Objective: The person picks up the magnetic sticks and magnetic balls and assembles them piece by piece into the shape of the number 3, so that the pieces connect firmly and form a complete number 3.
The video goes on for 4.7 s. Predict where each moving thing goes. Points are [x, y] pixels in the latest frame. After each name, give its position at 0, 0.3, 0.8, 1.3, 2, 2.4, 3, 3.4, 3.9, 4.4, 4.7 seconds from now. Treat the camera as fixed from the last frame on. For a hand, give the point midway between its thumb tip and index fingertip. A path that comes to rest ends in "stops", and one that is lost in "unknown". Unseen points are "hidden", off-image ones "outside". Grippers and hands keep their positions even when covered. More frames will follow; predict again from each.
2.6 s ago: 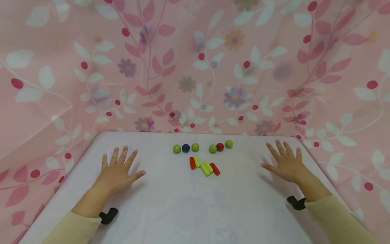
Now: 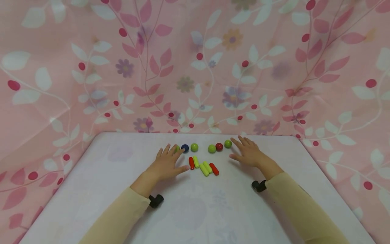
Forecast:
red magnetic stick: [191, 163] [191, 163] [191, 163] [191, 163] [191, 162] [189, 161] [186, 160] [186, 162] [187, 166] [190, 172] [192, 174]
green magnetic ball: [228, 144] [228, 144] [228, 144] [228, 144] [228, 144] [228, 144] [229, 146] [230, 151] [229, 160] [227, 168] [225, 172]
left hand: [185, 159] [188, 159] [191, 162] [192, 162] [192, 163] [190, 162] [187, 161] [186, 163] [186, 169] [188, 175] [190, 177]
right hand: [230, 147] [229, 146] [227, 144] [227, 143] [226, 143] [225, 143] [227, 145] [228, 151] [227, 159] [225, 167] [224, 172]

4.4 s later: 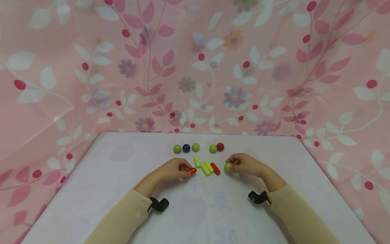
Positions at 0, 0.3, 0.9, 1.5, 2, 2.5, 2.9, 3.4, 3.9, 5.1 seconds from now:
red magnetic stick: [191, 171] [194, 174] [201, 180] [204, 182] stops
green magnetic ball: [229, 167] [227, 172] [221, 180] [216, 182] stops
left hand: [190, 174] [191, 176] [199, 182] [202, 184] [203, 184] [202, 185] [203, 184] [203, 184] [201, 182] [179, 147]
right hand: [227, 167] [225, 172] [219, 180] [215, 183] stops

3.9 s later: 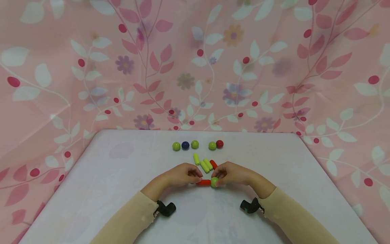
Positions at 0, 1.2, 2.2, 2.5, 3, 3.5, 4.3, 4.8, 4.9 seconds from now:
green magnetic ball: [176, 146] [176, 146] [176, 146] [176, 146] [177, 149] [180, 156] [185, 172] [186, 179] [186, 179]
left hand: [200, 180] [178, 145] [177, 144] [176, 145] [177, 148] [181, 155] [186, 173] [187, 180] [187, 180]

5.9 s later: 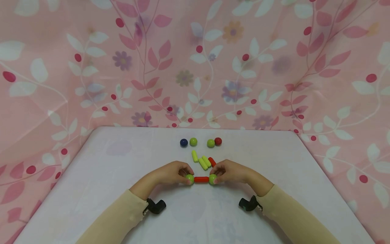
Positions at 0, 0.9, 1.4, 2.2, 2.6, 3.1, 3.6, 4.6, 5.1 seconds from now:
right hand: [211, 180] [211, 180] [214, 176] [213, 162] [211, 161] [211, 163] stops

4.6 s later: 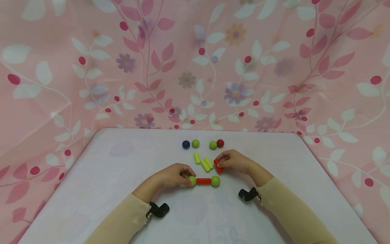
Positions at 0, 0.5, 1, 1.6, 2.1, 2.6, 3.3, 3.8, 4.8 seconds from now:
right hand: [216, 165] [214, 166] [214, 167] [214, 167] [216, 164] [218, 157] [222, 140] [223, 138] [219, 142]

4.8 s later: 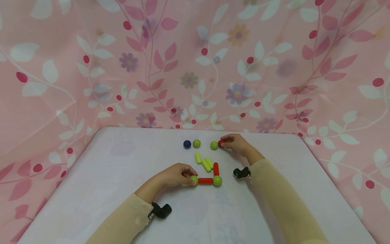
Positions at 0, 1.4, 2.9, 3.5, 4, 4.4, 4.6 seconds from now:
red magnetic ball: [222, 143] [220, 154] [215, 159] stops
right hand: [220, 143] [219, 153] [213, 158] [213, 159] [213, 158] [213, 158] [214, 155]

